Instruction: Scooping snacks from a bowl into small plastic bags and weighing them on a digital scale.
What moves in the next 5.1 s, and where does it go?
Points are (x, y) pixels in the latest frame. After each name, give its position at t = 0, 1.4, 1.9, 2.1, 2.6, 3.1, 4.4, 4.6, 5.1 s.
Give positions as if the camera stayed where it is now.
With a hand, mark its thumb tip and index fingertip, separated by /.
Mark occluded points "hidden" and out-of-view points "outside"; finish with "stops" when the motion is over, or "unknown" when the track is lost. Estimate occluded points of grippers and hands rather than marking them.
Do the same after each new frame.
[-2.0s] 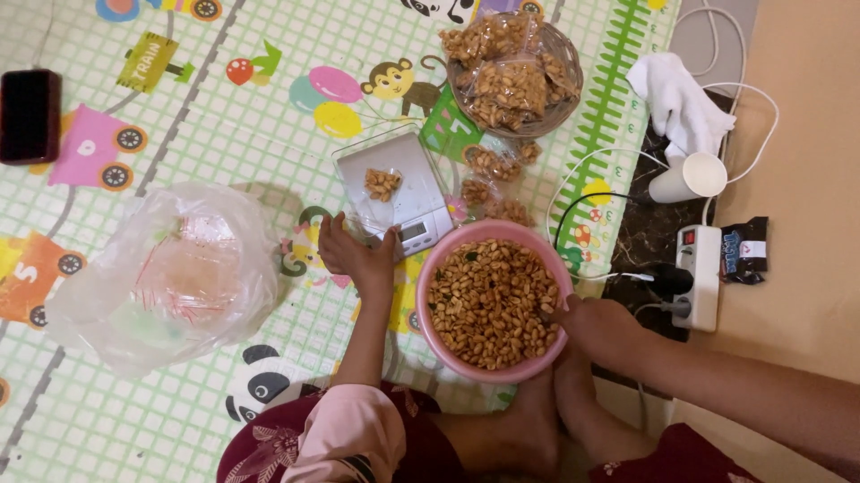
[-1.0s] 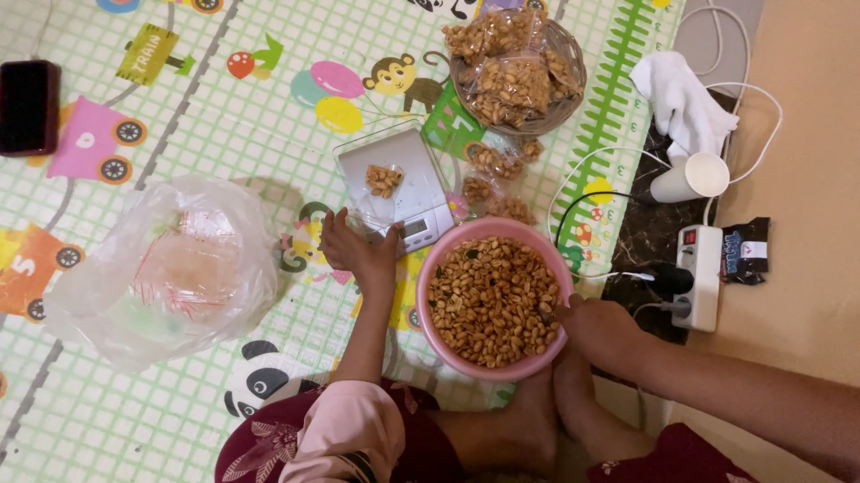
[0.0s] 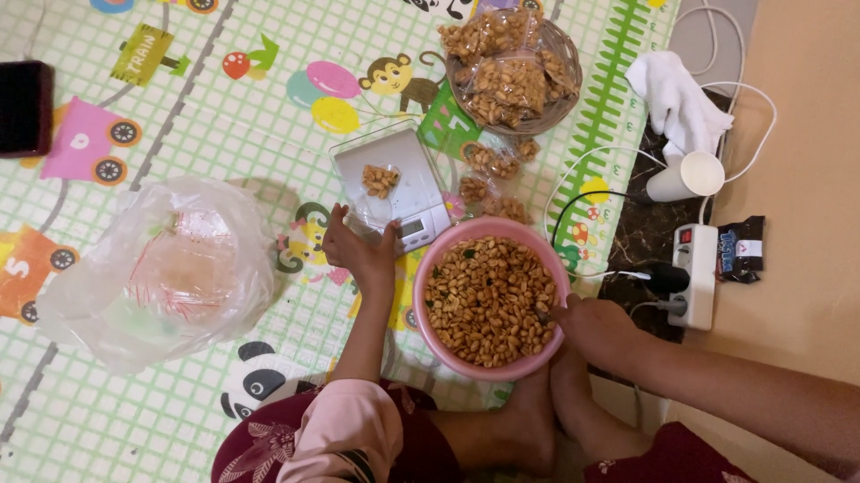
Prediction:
small clear bag of peanuts: (379, 184) (441, 289) (453, 291) (455, 294) (379, 178) stops
metal spoon: (546, 317) (511, 276) (490, 271) (494, 273) (543, 332) (550, 347) (537, 347) stops
left hand: (393, 224)/(343, 204) (462, 295)/(414, 255) (474, 300)/(436, 260) (477, 300)/(440, 261) (393, 196)/(344, 165) (392, 277)/(338, 249) (407, 232)/(343, 214) (418, 216)/(351, 197) (389, 202)/(331, 185)
right hand: (576, 326)/(562, 318) (534, 275)/(532, 271) (527, 280)/(538, 273) (532, 284)/(538, 282) (576, 343)/(584, 338) (582, 352)/(583, 341) (559, 348)/(562, 348) (564, 338)/(568, 351) (564, 350)/(565, 342)

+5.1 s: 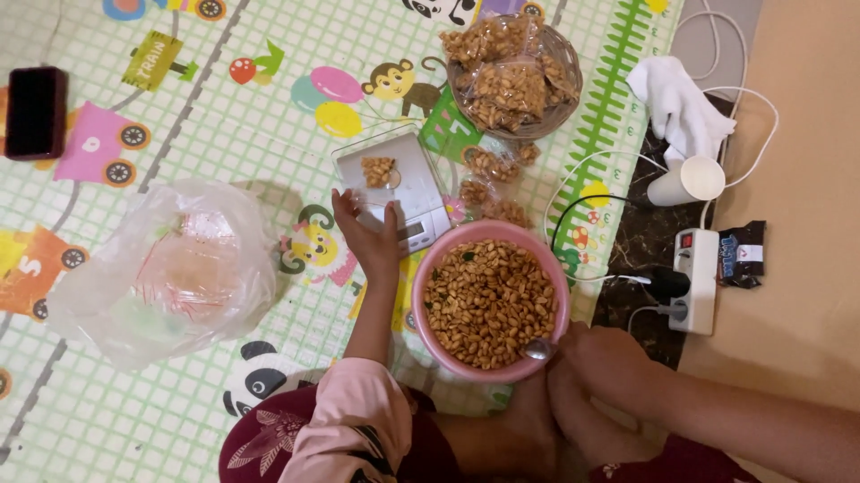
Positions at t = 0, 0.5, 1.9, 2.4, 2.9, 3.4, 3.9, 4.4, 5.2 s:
small clear bag of peanuts: (378, 176) (373, 207) (425, 283) (442, 288) (412, 262) (379, 183) stops
metal spoon: (542, 350) (531, 337) (504, 268) (467, 275) (498, 301) (532, 339) (528, 353) (524, 351) (524, 345)
left hand: (393, 207)/(336, 191) (376, 214)/(329, 181) (439, 292)/(414, 246) (449, 298)/(438, 263) (424, 280)/(391, 242) (386, 211)/(355, 182) (417, 281)/(358, 256) (407, 265)/(357, 246) (401, 236)/(343, 217)
right hand: (566, 356)/(568, 347) (565, 338)/(567, 336) (535, 268)/(529, 267) (498, 292)/(517, 297) (547, 338)/(533, 299) (555, 342)/(563, 348) (541, 360)/(546, 359) (541, 354)/(536, 348) (550, 357)/(552, 345)

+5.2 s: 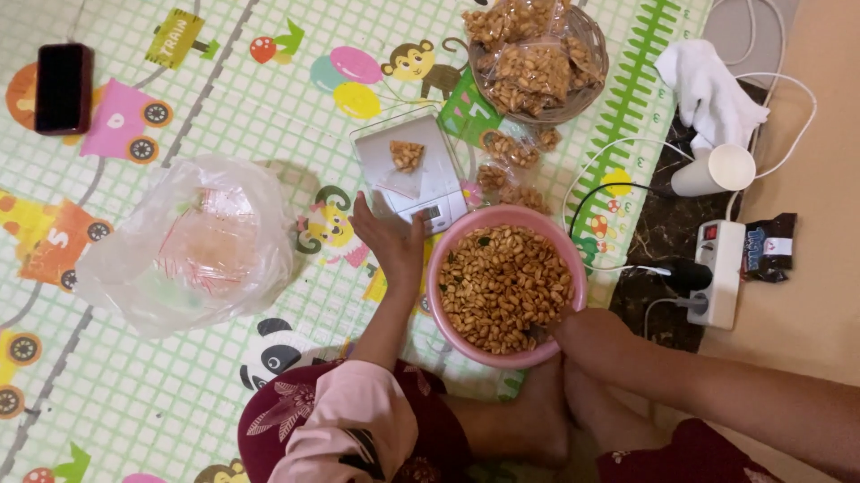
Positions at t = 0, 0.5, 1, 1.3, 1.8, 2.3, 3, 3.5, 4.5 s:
small clear bag of peanuts: (404, 160) (404, 160) (404, 160) (404, 160) (404, 169) (452, 229) (512, 259) (481, 239) (418, 165)
metal spoon: (540, 330) (503, 243) (502, 234) (500, 233) (524, 225) (552, 210) (564, 245) (573, 219) (558, 287)
left hand: (420, 217)/(364, 195) (423, 195)/(364, 168) (421, 192)/(362, 165) (423, 196)/(365, 163) (419, 187)/(363, 158) (471, 234)/(427, 186) (521, 266)/(497, 218) (496, 241)/(466, 193) (405, 236)/(356, 199)
right hand: (566, 343)/(568, 332) (543, 268)/(537, 256) (525, 260)/(519, 256) (521, 257)/(517, 259) (550, 261)/(539, 255) (584, 232)/(555, 219) (577, 250)/(563, 254) (596, 244)/(570, 236) (578, 318)/(550, 299)

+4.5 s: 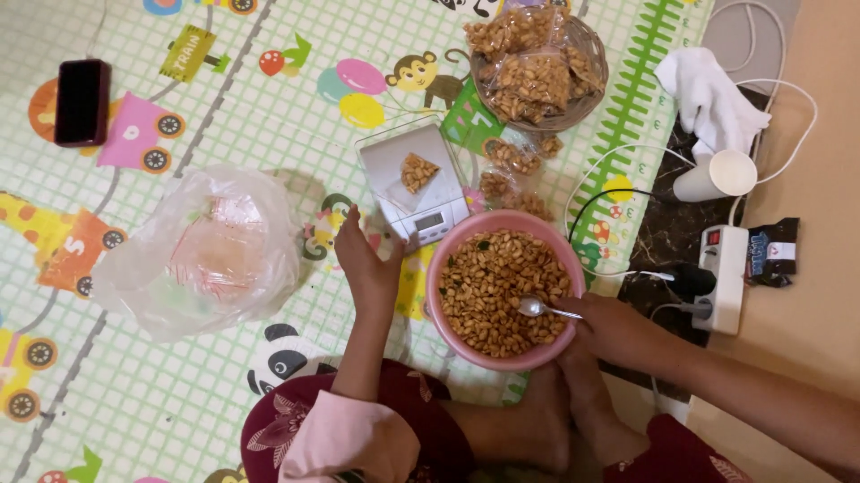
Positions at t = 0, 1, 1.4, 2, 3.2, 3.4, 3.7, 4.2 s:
small clear bag of peanuts: (417, 176) (417, 176) (413, 167) (458, 231) (552, 327) (552, 330) (541, 341) (543, 353)
metal spoon: (544, 309) (547, 308) (509, 262) stops
left hand: (404, 244)/(355, 208) (405, 209)/(361, 186) (406, 202)/(402, 190) (453, 235)/(452, 214) (549, 326)/(549, 331) (544, 336)/(555, 322) (548, 351)/(560, 342) (551, 359)/(554, 363)
right hand: (579, 327)/(551, 307) (587, 322)/(560, 304) (570, 332)/(561, 302) (566, 332)/(556, 292) (576, 319)/(574, 314) (583, 330)/(577, 309) (584, 340)/(577, 333) (576, 344)/(571, 341)

